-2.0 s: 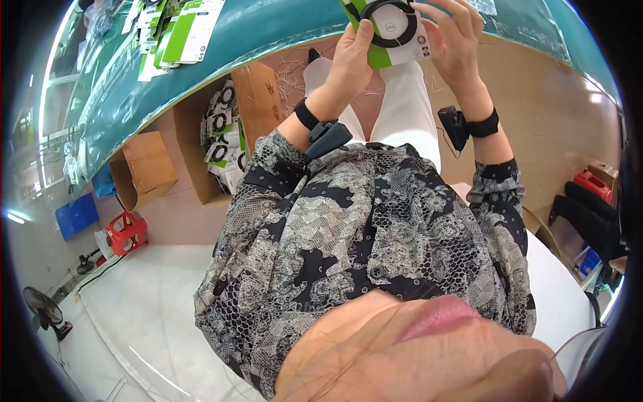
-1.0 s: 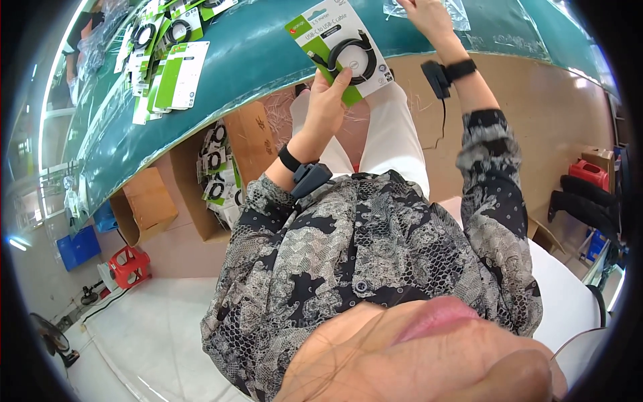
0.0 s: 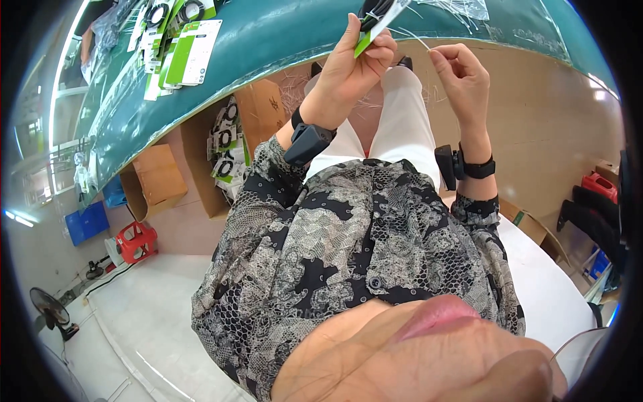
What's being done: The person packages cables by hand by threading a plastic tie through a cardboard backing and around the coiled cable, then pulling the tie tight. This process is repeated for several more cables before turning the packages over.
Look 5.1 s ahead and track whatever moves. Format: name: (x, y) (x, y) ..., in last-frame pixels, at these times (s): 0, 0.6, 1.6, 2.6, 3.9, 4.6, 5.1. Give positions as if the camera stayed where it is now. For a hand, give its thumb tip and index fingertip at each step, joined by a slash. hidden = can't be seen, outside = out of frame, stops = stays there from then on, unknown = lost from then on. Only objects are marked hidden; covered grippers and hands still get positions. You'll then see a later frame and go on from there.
green and white backing card: (382, 20) (375, 10) (360, 9) (350, 13) (392, 19) stops
coiled black cable: (374, 10) hidden hidden hidden (389, 13) (402, 21) (404, 26)
white plastic tie: (414, 38) (405, 36) (396, 36) hidden hidden hidden hidden
left hand: (345, 15)/(378, 20) (363, 20)/(374, 19) (355, 19)/(361, 24) (355, 22)/(357, 26) (378, 30)/(379, 15) (386, 48)/(389, 24) (390, 52)/(389, 33)
right hand: (434, 54)/(436, 53) (421, 47)/(424, 49) (414, 45)/(418, 46) unknown

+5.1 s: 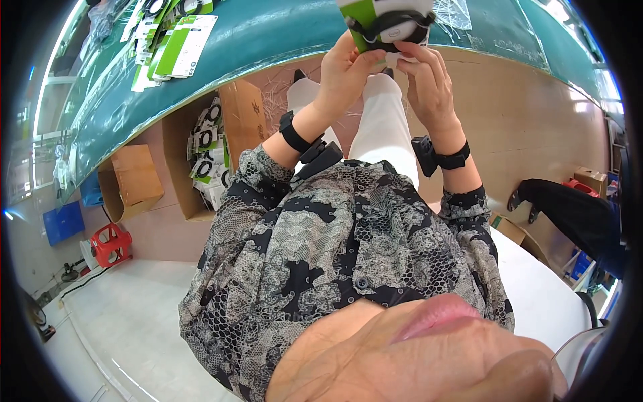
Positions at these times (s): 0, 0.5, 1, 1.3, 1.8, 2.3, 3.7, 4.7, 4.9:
green and white backing card: (388, 22) (442, 111) (430, 116) (432, 116) (431, 118) (428, 110) (366, 11) (366, 36) (366, 35)
coiled black cable: (394, 28) hidden hidden hidden hidden hidden (374, 9) (369, 32) (370, 31)
white plastic tie: hidden (405, 69) (382, 62) (387, 65) (389, 59) (377, 47) (395, 24) (377, 53) (383, 50)
left hand: (379, 51)/(379, 34) (389, 76)/(404, 63) (393, 81)/(402, 61) (390, 77)/(402, 59) (389, 79)/(397, 57) (386, 75)/(392, 50) (365, 32)/(353, 11) (359, 45)/(361, 33) (357, 43)/(359, 31)
right hand: (406, 64)/(404, 60) (458, 127)/(443, 85) (469, 129)/(445, 111) (467, 135)/(445, 117) (459, 120)/(433, 92) (427, 123)/(432, 92) (406, 34)/(406, 27) (386, 59)/(386, 54) (390, 55)/(391, 51)

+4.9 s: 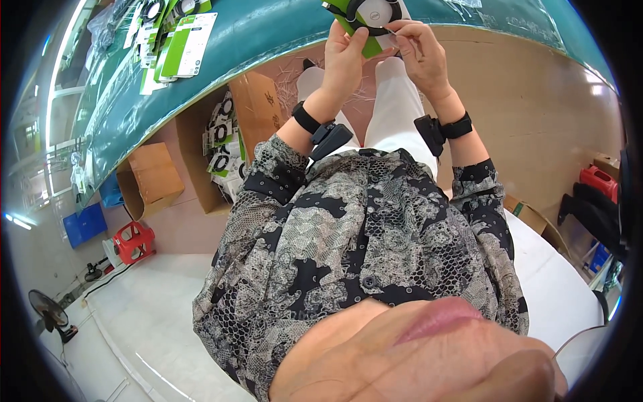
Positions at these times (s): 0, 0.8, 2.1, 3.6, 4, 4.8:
green and white backing card: (370, 18) (363, 16) (368, 11) (371, 17) (386, 30) (389, 31)
coiled black cable: (374, 13) (368, 11) (374, 11) (367, 9) (380, 22) (387, 24)
white plastic tie: (390, 32) (373, 24) (371, 26) (379, 28) (387, 41) (393, 46)
right hand: (398, 38)/(398, 33) (394, 31)/(393, 27) (392, 29)/(393, 26) (419, 19)/(421, 8) (402, 30)/(401, 12) (407, 48)/(408, 30)

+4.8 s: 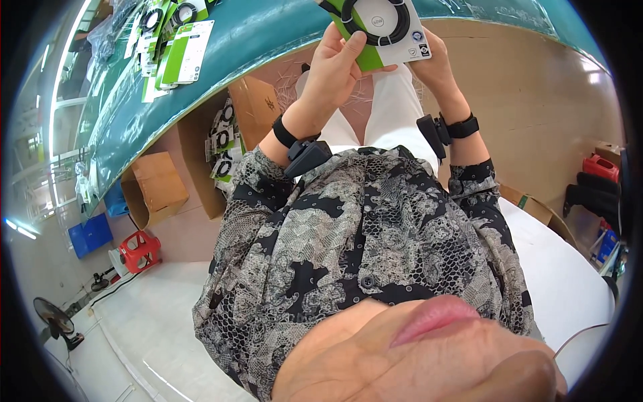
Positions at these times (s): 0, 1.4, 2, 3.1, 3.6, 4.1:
green and white backing card: (378, 26) (362, 22) (360, 16) (347, 41) (345, 19) outside
coiled black cable: (376, 20) (366, 31) (361, 25) (352, 46) (348, 29) outside
white plastic tie: (383, 41) (371, 50) (364, 45) (363, 65) (353, 47) hidden
left hand: (358, 34)/(361, 13) (353, 44)/(352, 27) (327, 28)/(326, 16) (321, 37)/(325, 28) (338, 36)/(330, 25) (240, 1)/(247, 1)
right hand: (398, 43)/(397, 24) (388, 16)/(378, 7) (377, 7)/(364, 4) (363, 21)/(354, 24) (365, 8)/(354, 10) outside

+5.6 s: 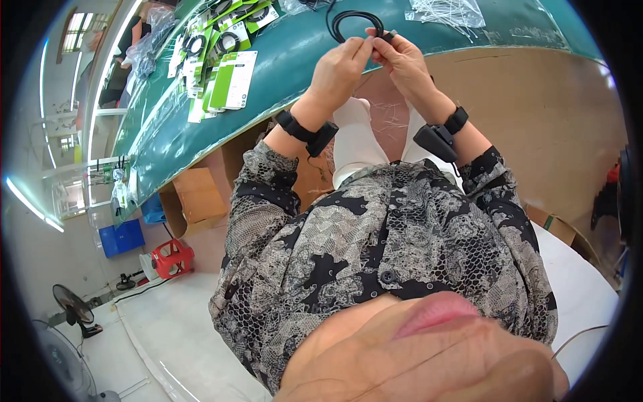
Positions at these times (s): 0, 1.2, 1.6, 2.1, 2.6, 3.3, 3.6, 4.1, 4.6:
green and white backing card: hidden (358, 63) (363, 67) (376, 72) (379, 76) (383, 69) (388, 68) (377, 69) (320, 88)
coiled black cable: (357, 26) (376, 47) (366, 59) (368, 64) (366, 73) (365, 66) (362, 67) (361, 70) hidden
white plastic tie: hidden hidden hidden hidden hidden (463, 53) (409, 95) (395, 82) (365, 89)
left hand: (363, 59)/(371, 43) (371, 88)/(374, 68) (358, 76)/(366, 75) (367, 79)/(373, 79) (371, 85)/(371, 83) (367, 73)/(368, 76) (357, 66)/(368, 65) (351, 64)/(367, 62) (343, 66)/(347, 64)
right hand: (377, 39)/(368, 33) (389, 52)/(389, 43) (379, 70)/(374, 59) (383, 77)/(378, 70) (457, 14)/(460, 14) (480, 57)/(475, 51) (417, 100)/(413, 98) (410, 90)/(410, 89) (388, 98)/(387, 94)

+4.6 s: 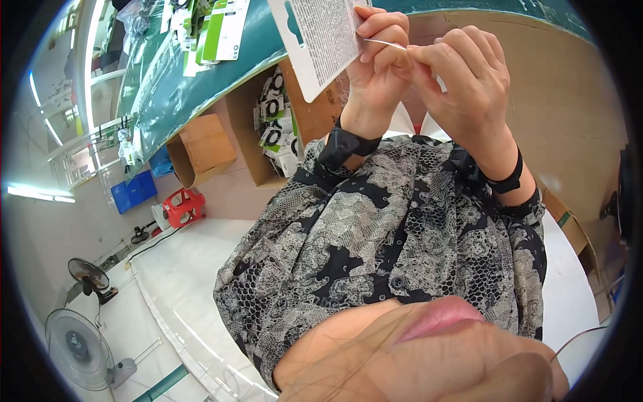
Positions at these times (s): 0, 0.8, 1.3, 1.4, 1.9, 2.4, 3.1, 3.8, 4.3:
green and white backing card: (321, 38) (322, 43) (425, 24) (436, 20) (421, 16) (422, 16) (429, 28) (424, 39) (437, 42)
coiled black cable: hidden hidden (352, 3) (367, 4) (399, 5) (412, 11) (423, 18) (431, 31) (436, 34)
white plastic tie: (386, 43) (377, 37) (373, 35) (372, 34) (401, 38) (428, 44) (434, 68) (425, 72) (437, 76)
left hand: (355, 9)/(362, 7) (351, 19)/(349, 14) (377, 16)/(404, 5) (382, 15)/(409, 6) (399, 14)/(403, 5) (414, 25)/(413, 12) (414, 25)/(420, 20) (417, 37)/(421, 27) (426, 44)/(427, 36)

